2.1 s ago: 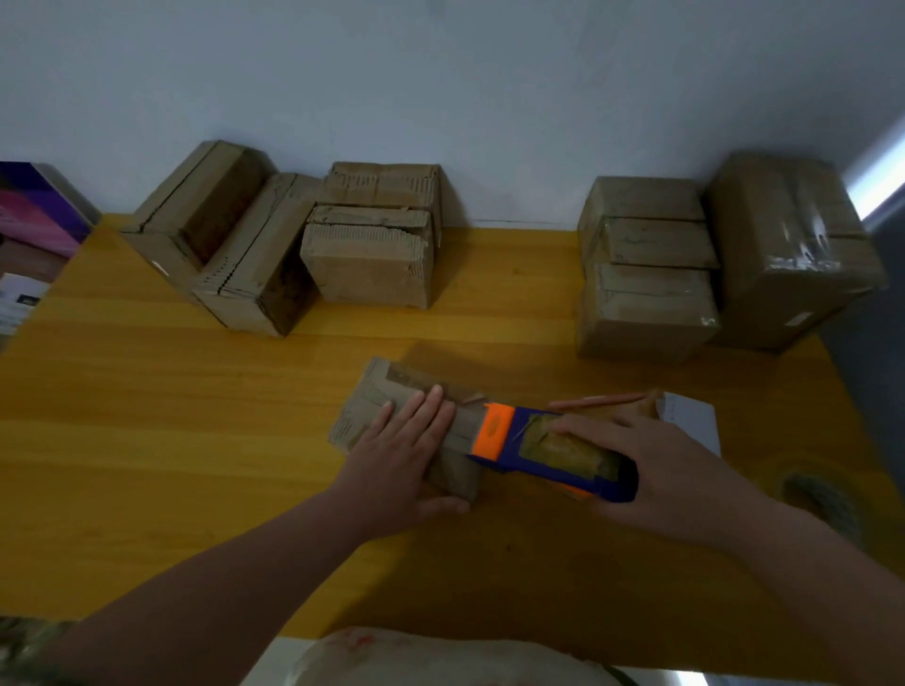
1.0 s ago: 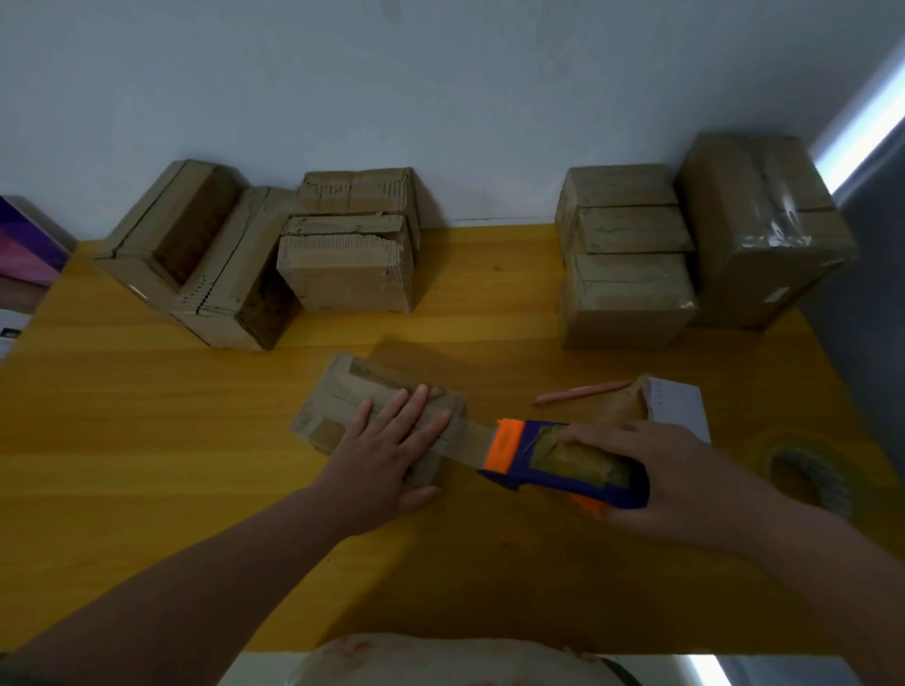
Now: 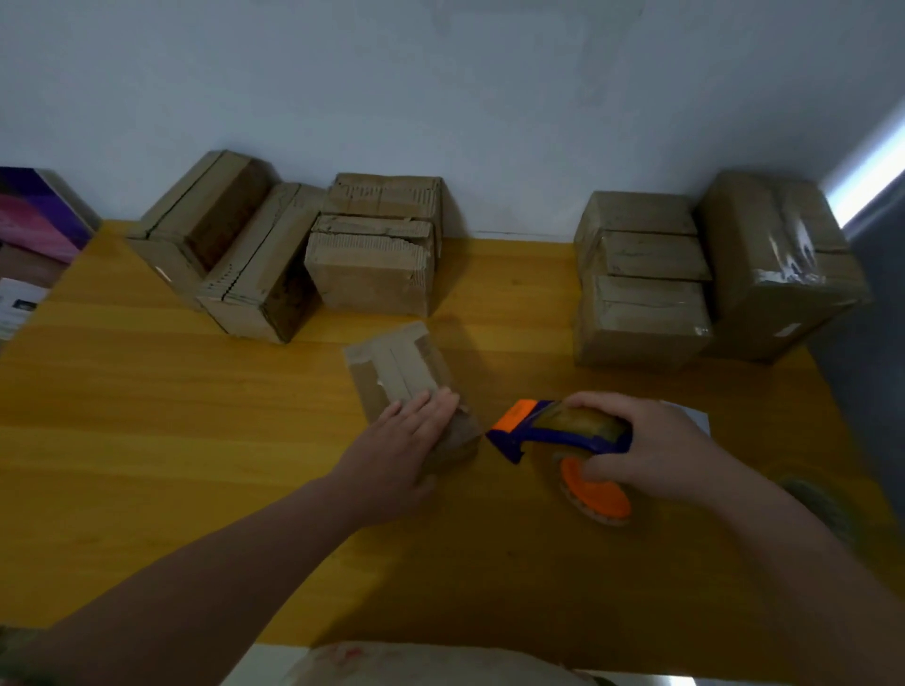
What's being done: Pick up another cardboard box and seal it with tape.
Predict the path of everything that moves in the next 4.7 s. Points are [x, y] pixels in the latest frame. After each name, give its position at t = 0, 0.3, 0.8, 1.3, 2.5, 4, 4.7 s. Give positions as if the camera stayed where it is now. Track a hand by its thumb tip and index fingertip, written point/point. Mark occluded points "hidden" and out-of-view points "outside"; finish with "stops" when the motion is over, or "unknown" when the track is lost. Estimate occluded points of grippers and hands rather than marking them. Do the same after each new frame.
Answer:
small cardboard box with torn surface: [409, 393] [418, 390] [434, 385] [434, 385] [434, 385] [440, 392] [448, 391]
blue and orange tape dispenser: [568, 441] [574, 426] [554, 433] [526, 436] [531, 452] [534, 461] [543, 468]
left hand: [439, 466]/[453, 388] [446, 448]/[454, 380] [432, 392]/[440, 383] [433, 422]/[435, 422] [375, 414]/[370, 442] [444, 494]/[443, 413] [450, 501]/[454, 412]
right hand: [566, 468]/[554, 393] [580, 474]/[585, 391] [576, 504]/[570, 396] [550, 501]/[537, 397] [556, 502]/[532, 416] [553, 507]/[533, 414] [565, 511]/[538, 430]

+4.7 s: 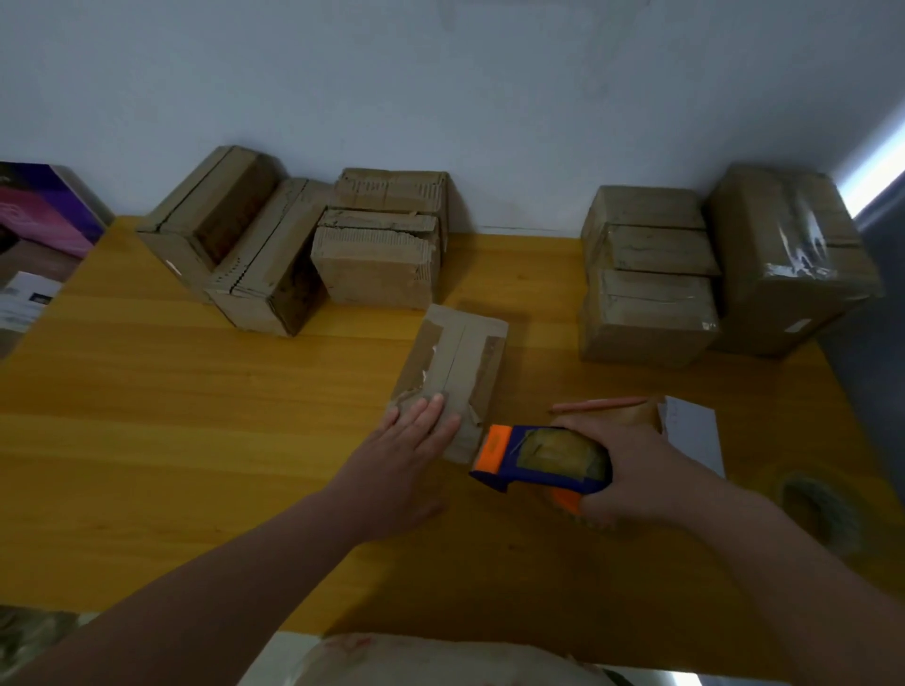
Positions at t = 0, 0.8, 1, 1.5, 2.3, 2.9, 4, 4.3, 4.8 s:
small cardboard box with torn surface: [450, 382] [447, 389] [446, 390] [447, 384] [443, 453] [419, 440] [416, 438] [418, 434] [426, 430]
blue and orange tape dispenser: [544, 461] [555, 495] [581, 512] [574, 471] [531, 507] stops
left hand: [453, 494]/[457, 405] [439, 442]/[460, 395] [418, 468]/[447, 423] [419, 358]/[436, 352] [464, 473]/[471, 441] [458, 491]/[473, 411] [423, 412]/[385, 385] [419, 412]/[388, 346] [419, 405]/[417, 342]
right hand: [567, 505]/[541, 424] [561, 481]/[551, 432] [566, 504]/[573, 457] [563, 471]/[564, 394] [522, 390]/[507, 359] [491, 401]/[486, 387] [428, 357]/[435, 356] [441, 344]/[446, 361] [448, 346]/[452, 359]

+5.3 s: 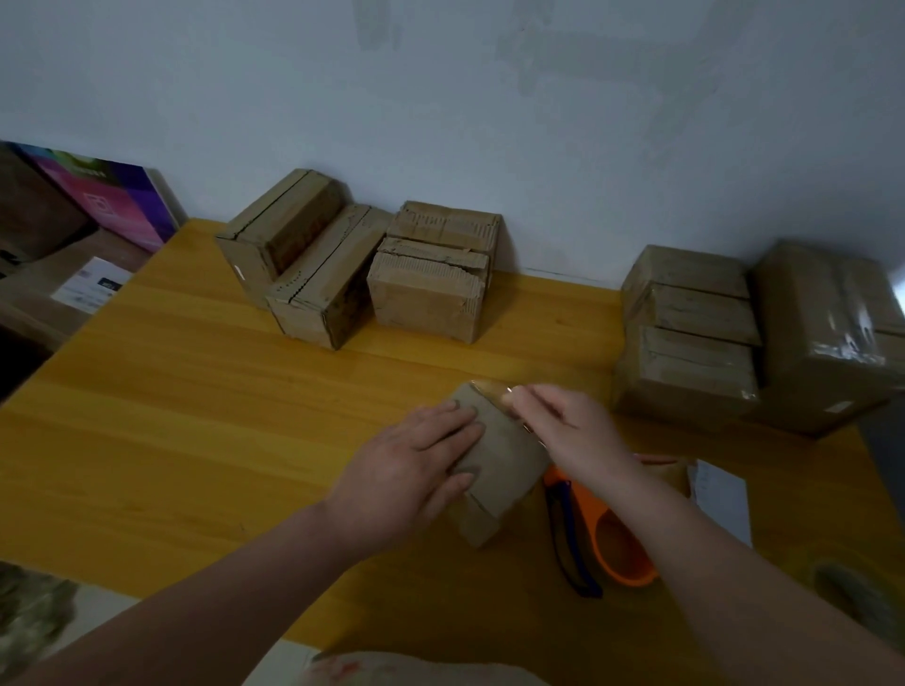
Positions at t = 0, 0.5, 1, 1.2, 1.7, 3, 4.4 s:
small cardboard box with torn surface: [491, 460] [489, 461] [480, 468] [481, 468] [484, 462] [465, 432] [471, 410]
blue and orange tape dispenser: [594, 533] [594, 533] [594, 533] [594, 533] [594, 533] [604, 507] [602, 487]
left hand: [472, 473]/[474, 427] [467, 478]/[470, 431] [463, 476]/[456, 445] [465, 477]/[456, 444] [487, 476]/[456, 452] [459, 451]/[442, 336] [441, 456]/[481, 416]
right hand: [502, 386]/[495, 404] [489, 541]/[500, 391] [513, 521]/[457, 371] [516, 516]/[458, 381] [543, 528]/[493, 421] [600, 475]/[598, 452] [585, 529]/[603, 463]

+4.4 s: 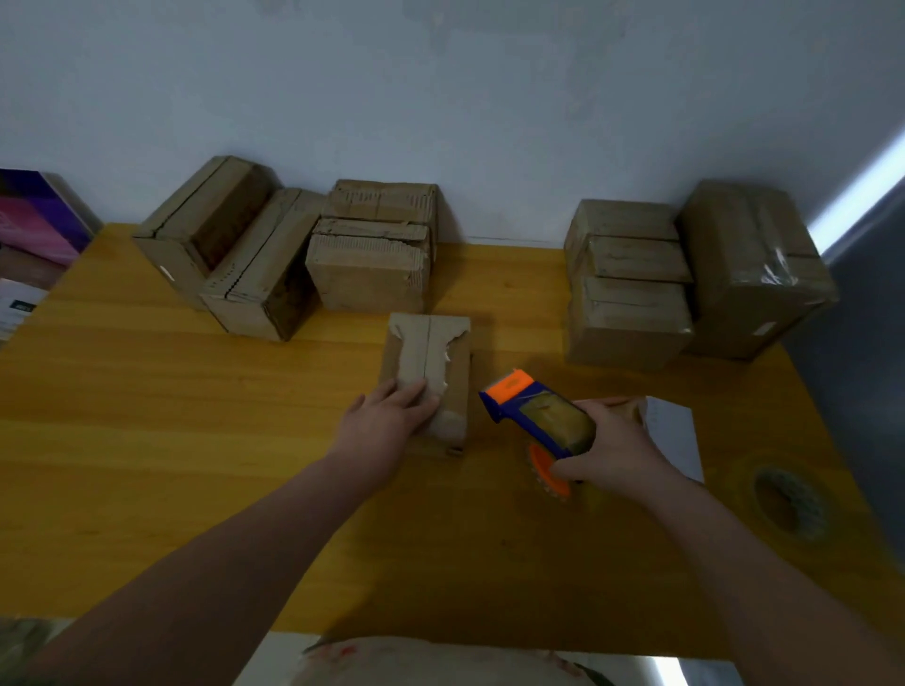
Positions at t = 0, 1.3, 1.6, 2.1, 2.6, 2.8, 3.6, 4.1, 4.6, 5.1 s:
blue and orange tape dispenser: [543, 421] [502, 422] [521, 444] [495, 459] [491, 451] [492, 451] [495, 453] [496, 456] [528, 468] [510, 466]
left hand: [403, 428]/[438, 384] [400, 383]/[396, 387] [349, 386]/[338, 403] [350, 394]/[341, 418] [354, 397]/[347, 424] [361, 401]/[352, 427] [374, 414]/[358, 386] [424, 484]/[438, 402] [423, 484]/[443, 402] [416, 459]/[443, 399]
right hand: [546, 473]/[557, 410] [513, 475]/[509, 375] [532, 491]/[514, 391] [518, 505]/[497, 406] [515, 496]/[494, 398] [514, 495]/[495, 400] [512, 496]/[499, 401] [517, 502]/[499, 405] [541, 510]/[525, 418] [515, 486]/[499, 427]

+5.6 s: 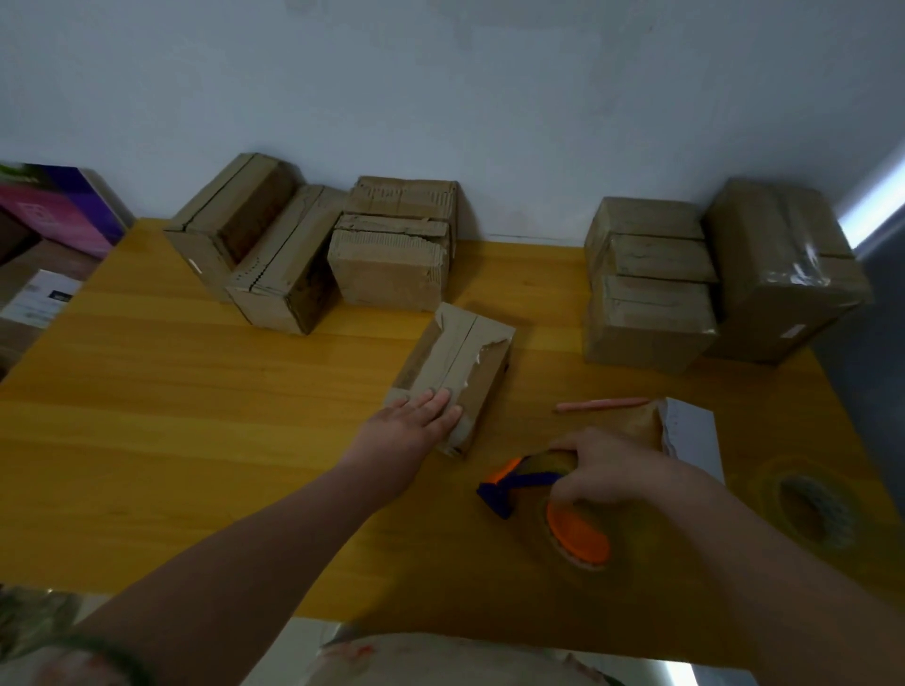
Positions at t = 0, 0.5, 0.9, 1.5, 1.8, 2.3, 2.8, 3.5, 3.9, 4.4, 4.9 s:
small cardboard box with torn surface: [452, 375] [456, 369] [425, 425] [444, 419] [429, 405] [408, 410] [408, 411] [413, 417] stops
blue and orange tape dispenser: [547, 495] [554, 442] [558, 475] [560, 488] stops
left hand: [423, 430]/[460, 389] [423, 354]/[438, 351] [433, 353]/[450, 365] [436, 364]/[455, 342] [477, 421]/[464, 362] [450, 466]/[442, 394] [449, 467]/[440, 396] [394, 390]/[372, 345] [393, 388]/[399, 339] [403, 404]/[405, 382] [409, 464]/[400, 387]
right hand: [536, 495]/[538, 445] [556, 440]/[561, 391] [563, 509]/[552, 431] [493, 367]/[488, 334] [485, 366]/[468, 345] [458, 396]/[459, 384] [455, 367]/[471, 400] [425, 343]/[428, 357] [434, 341]/[436, 356] [429, 347]/[431, 362] [440, 510]/[425, 357]

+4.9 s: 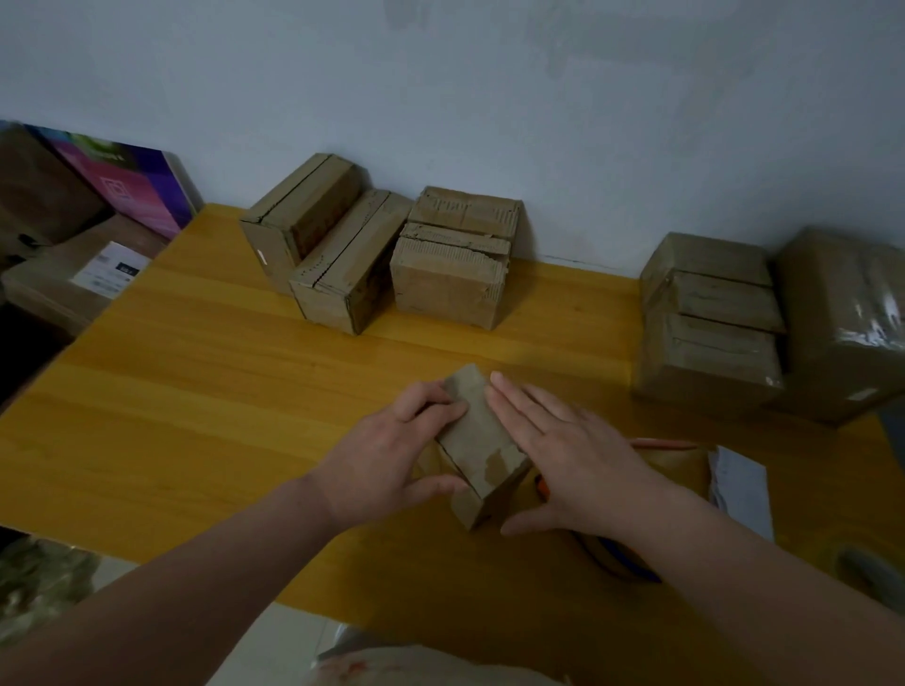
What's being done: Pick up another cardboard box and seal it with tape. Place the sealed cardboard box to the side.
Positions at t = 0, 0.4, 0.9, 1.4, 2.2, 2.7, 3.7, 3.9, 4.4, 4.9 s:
small cardboard box with torn surface: [478, 441] [475, 445] [476, 443] [487, 445] [489, 317] [578, 260] [605, 275] stops
blue and orange tape dispenser: [601, 550] [601, 550] [601, 550] [601, 550] [601, 550] [601, 550] [601, 550] [590, 512] [605, 486] [580, 386]
small cardboard box with ribbed flaps: [450, 276] [450, 276] [450, 276] [450, 276] [450, 276] [453, 258] [475, 338] [484, 396] [477, 453] [486, 466]
left hand: [467, 483]/[460, 403] [467, 489]/[460, 405] [487, 490]/[455, 409] [509, 499]/[460, 414] [479, 363]/[479, 239] [460, 268]/[464, 203] [467, 372]/[463, 291] [469, 438]/[473, 346] [456, 495]/[444, 399] [475, 511]/[482, 426]
right hand: [492, 534]/[493, 378] [513, 502]/[467, 353] [525, 513]/[476, 386] [552, 504]/[509, 431] [495, 376]/[498, 230] [563, 293]/[540, 214] [564, 386]/[564, 353] [577, 491]/[598, 476] [615, 515]/[618, 480] [586, 476]/[619, 367]

